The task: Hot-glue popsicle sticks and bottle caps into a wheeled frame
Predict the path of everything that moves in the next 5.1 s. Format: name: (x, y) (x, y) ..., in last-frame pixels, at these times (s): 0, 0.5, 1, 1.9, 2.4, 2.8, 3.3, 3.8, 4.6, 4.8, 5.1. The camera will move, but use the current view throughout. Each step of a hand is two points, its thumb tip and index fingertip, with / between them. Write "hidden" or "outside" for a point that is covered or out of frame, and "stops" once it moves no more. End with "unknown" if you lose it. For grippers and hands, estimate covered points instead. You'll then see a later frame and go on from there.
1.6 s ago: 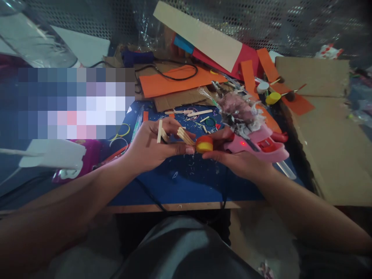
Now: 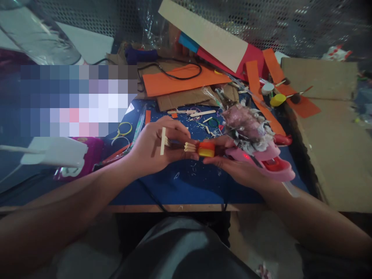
pink hot glue gun: hidden (257, 140) (262, 135) (274, 123) (267, 126) (262, 126) (259, 120) (242, 121) (251, 119) (258, 121) (268, 125)
popsicle stick frame with blue cap wheel: (177, 144) (177, 142) (179, 134) (185, 125) (184, 124) (184, 126) (184, 124) (196, 139) (198, 141) (200, 143) (202, 144)
yellow and orange bottle cap wheel: hidden (207, 146) (211, 143) (219, 135) (215, 138) (213, 139) (211, 144) (214, 165) (215, 170) (214, 173) (212, 175)
left hand: (204, 156)/(195, 150) (203, 156)/(198, 141) (206, 153)/(195, 137) (190, 142)/(186, 109) (201, 142)/(182, 120) (198, 142)/(183, 125) (198, 142)/(179, 118) (202, 156)/(190, 128) (203, 159)/(194, 124) (205, 159)/(195, 123) (203, 161)/(195, 123)

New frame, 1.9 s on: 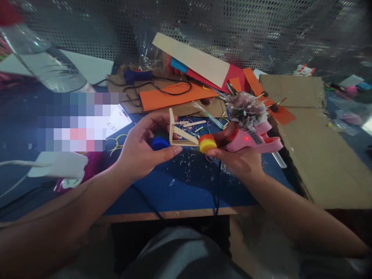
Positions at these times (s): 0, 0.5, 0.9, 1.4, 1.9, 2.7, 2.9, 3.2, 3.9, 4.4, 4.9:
pink hot glue gun: (249, 132) (243, 135) (241, 135) (236, 130) (224, 131) (230, 129) (235, 131) (241, 134) (249, 139) stops
popsicle stick frame with blue cap wheel: (177, 136) (176, 136) (177, 137) (176, 136) (188, 148) (189, 149) (191, 151) stops
yellow and orange bottle cap wheel: (207, 143) (203, 146) (202, 147) (200, 152) (204, 170) (204, 175) (203, 178) (202, 179) (203, 182) stops
left hand: (182, 151)/(177, 123) (190, 150)/(174, 132) (188, 151)/(176, 136) (188, 150)/(172, 130) (194, 163)/(182, 138) (194, 165)/(185, 134) (195, 165)/(186, 134) (193, 167)/(185, 134) (193, 170)/(185, 136) stops
right hand: (204, 151)/(220, 138) (196, 154)/(213, 142) (197, 154)/(208, 145) (210, 147)/(212, 138) (194, 148)/(202, 141) (201, 159)/(209, 140) (203, 163)/(212, 142) (205, 166)/(219, 146) (207, 171)/(221, 153) stops

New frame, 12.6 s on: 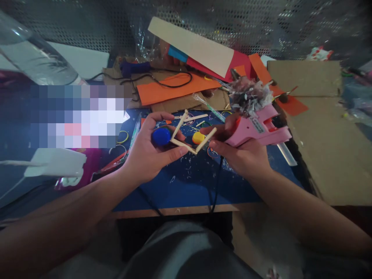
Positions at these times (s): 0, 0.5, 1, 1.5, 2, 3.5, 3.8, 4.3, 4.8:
pink hot glue gun: (255, 122) (248, 129) (250, 133) (247, 134) (246, 133) (239, 128) (233, 128) (237, 126) (260, 138)
left hand: (190, 150)/(173, 121) (190, 150)/(170, 116) (191, 152)/(174, 119) (192, 152)/(174, 119) (193, 155)/(174, 120) (188, 149)/(172, 122) (196, 152)/(178, 134) (191, 150)/(183, 136) (196, 162)/(176, 152)
right hand: (206, 144)/(225, 134) (200, 152)/(220, 141) (201, 151)/(223, 141) (200, 150)/(221, 142) (200, 151)/(219, 143) (197, 152)/(213, 138) (190, 155)/(206, 140) (193, 150)/(211, 139) (204, 158)/(223, 145)

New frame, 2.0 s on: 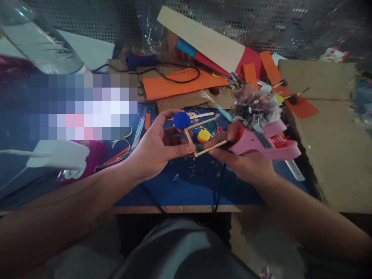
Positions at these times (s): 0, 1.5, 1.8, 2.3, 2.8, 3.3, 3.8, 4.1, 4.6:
pink hot glue gun: (259, 133) (252, 127) (245, 127) (248, 126) (276, 139) (278, 142) (264, 123) (227, 120) (228, 117)
popsicle stick frame with blue cap wheel: (195, 138) (184, 134) (190, 138) (191, 137) (194, 144) (195, 145) (182, 133) (184, 135) (178, 130)
left hand: (201, 153)/(182, 116) (195, 146)/(179, 118) (203, 150)/(185, 130) (198, 148)/(190, 133) (205, 160)/(183, 149) (202, 161)/(191, 145) (197, 143)/(184, 132) (193, 144)/(183, 124) (192, 140)/(180, 123)
right hand: (207, 149)/(228, 142) (206, 150)/(221, 136) (197, 153)/(214, 139) (201, 148)/(219, 138) (214, 156)/(233, 144) (213, 153)/(237, 147) (215, 134)/(231, 131) (200, 142)/(208, 126) (200, 140)/(210, 127)

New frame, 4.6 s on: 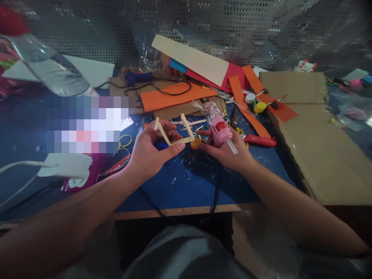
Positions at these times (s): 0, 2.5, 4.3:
pink hot glue gun: (217, 124) (234, 144) hidden
popsicle stick frame with blue cap wheel: (173, 137) (162, 137) (163, 137)
left hand: (186, 146)/(175, 131) (185, 150)/(163, 146) (186, 157)/(165, 148)
right hand: (193, 145)/(203, 134) (205, 161)/(204, 154) unknown

